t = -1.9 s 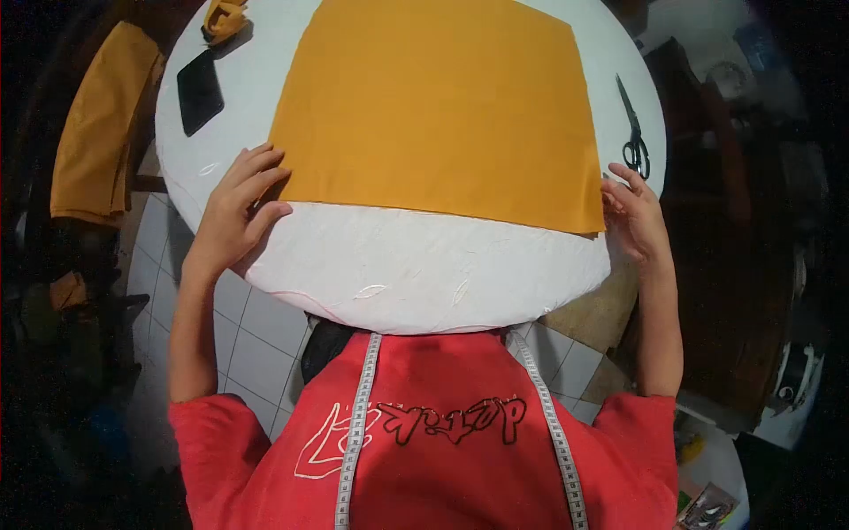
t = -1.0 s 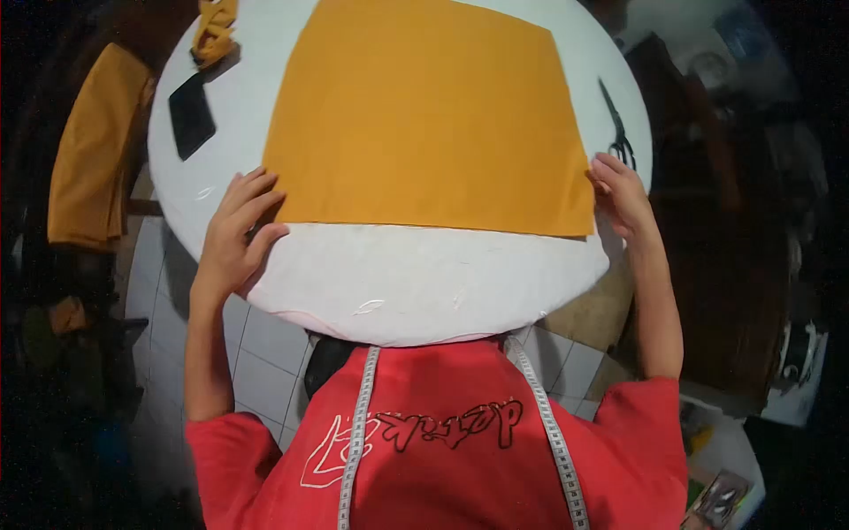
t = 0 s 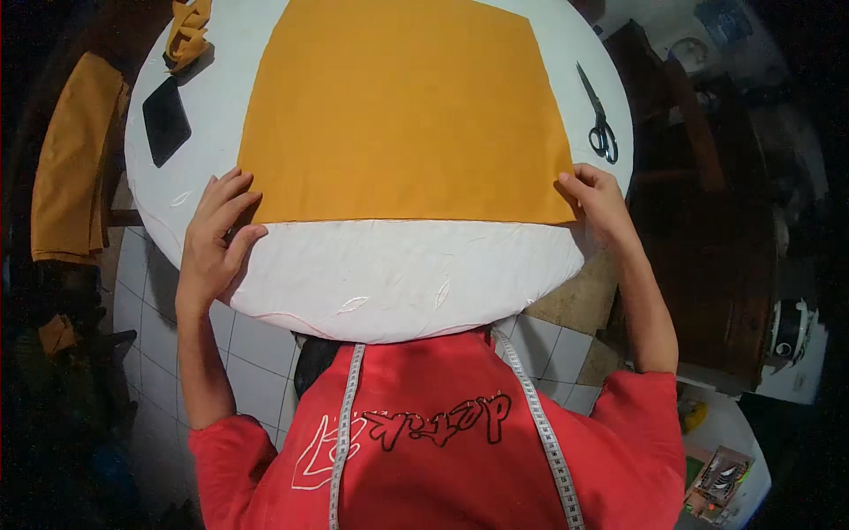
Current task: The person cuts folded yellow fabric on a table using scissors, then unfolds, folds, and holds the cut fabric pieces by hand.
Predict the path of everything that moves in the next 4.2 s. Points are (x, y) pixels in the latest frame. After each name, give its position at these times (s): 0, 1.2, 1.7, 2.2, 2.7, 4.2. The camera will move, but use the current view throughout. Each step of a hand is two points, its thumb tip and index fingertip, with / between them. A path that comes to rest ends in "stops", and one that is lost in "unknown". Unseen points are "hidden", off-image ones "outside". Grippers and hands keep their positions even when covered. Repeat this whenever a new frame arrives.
folded yellow cut fabric panel: (402, 110) (388, 106) (387, 104) (381, 100) (400, 86) (93, 212)
left hand: (261, 223)/(260, 196) (264, 236)/(256, 207) (258, 226)/(252, 198) (381, 217)/(375, 180) (284, 197)/(289, 184) unknown
right hand: (561, 177)/(557, 177) (560, 155)/(551, 175) (557, 173)/(560, 181) (575, 135)/(570, 126) (585, 130)/(577, 120) unknown

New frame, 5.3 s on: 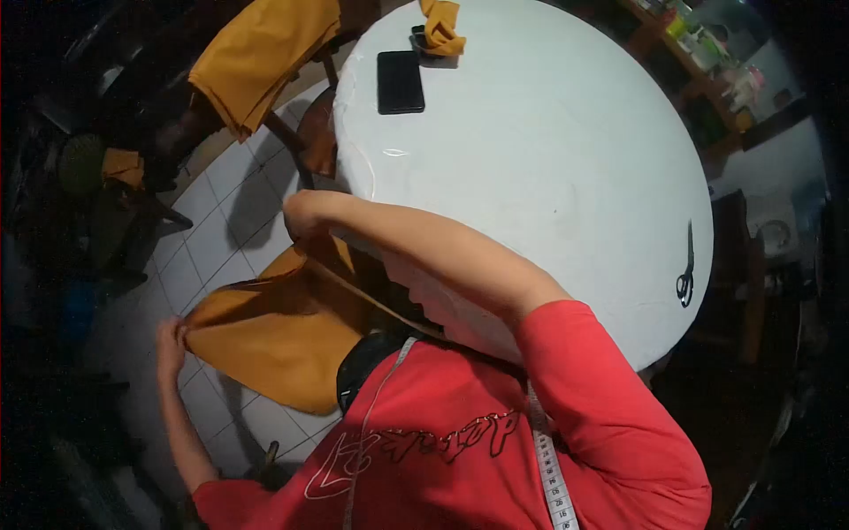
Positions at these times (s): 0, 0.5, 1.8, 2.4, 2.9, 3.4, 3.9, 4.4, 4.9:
folded yellow cut fabric panel: (289, 325) (190, 283) (209, 64) (310, 55) (302, 33) (266, 84) (238, 81) (236, 197) (271, 213)
left hand: (176, 333)/(180, 324) (101, 314)/(94, 298) unknown
right hand: (306, 242)/(308, 237) (278, 231)/(270, 239) unknown

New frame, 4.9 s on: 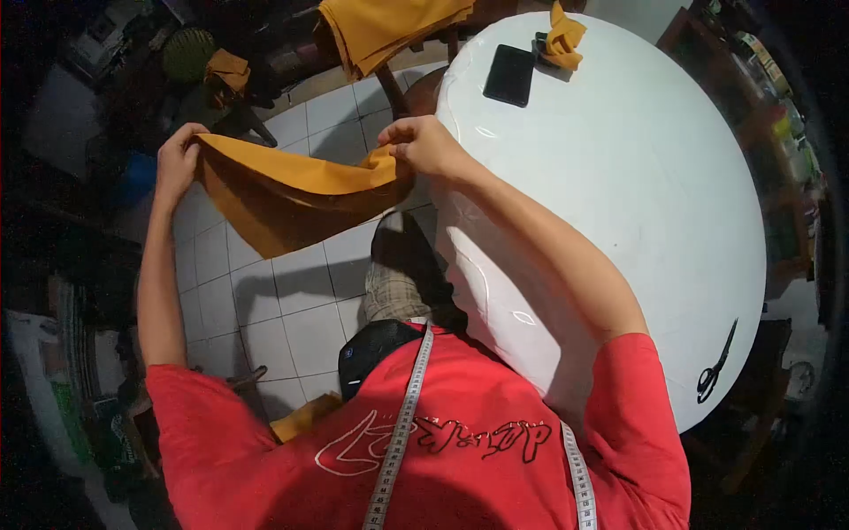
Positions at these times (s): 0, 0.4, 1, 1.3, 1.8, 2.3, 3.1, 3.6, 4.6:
folded yellow cut fabric panel: (295, 192) (327, 163) (372, 149) (340, 155) (251, 150) (202, 89) outside outside outside
left hand: (191, 147)/(201, 133) (252, 129)/(266, 120) (327, 166)/(337, 164) (276, 181)/(289, 175) (157, 208)/(166, 190) (92, 146)/(97, 140) outside outside outside
right hand: (392, 151)/(383, 148) (407, 149)/(392, 136) (406, 143)/(390, 123) (411, 142)/(392, 122) (357, 86)/(354, 87) outside outside outside outside

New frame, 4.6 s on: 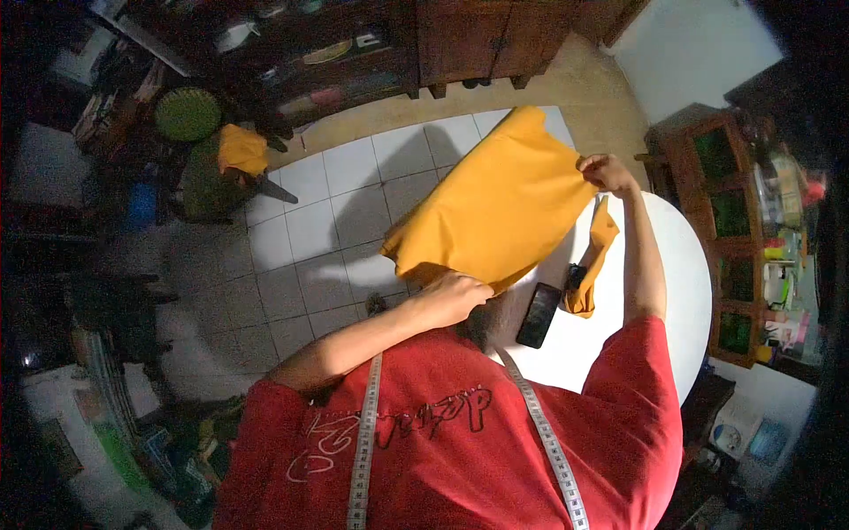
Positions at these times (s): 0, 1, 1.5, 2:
folded yellow cut fabric panel: (494, 205) (475, 185) stops
left hand: (477, 300)/(480, 301) (430, 240)/(444, 220) (438, 233)/(447, 217) (426, 227)/(435, 211)
right hand: (589, 176)/(583, 172) (512, 322)/(506, 303) (461, 418)/(468, 408) (483, 422)/(490, 413)

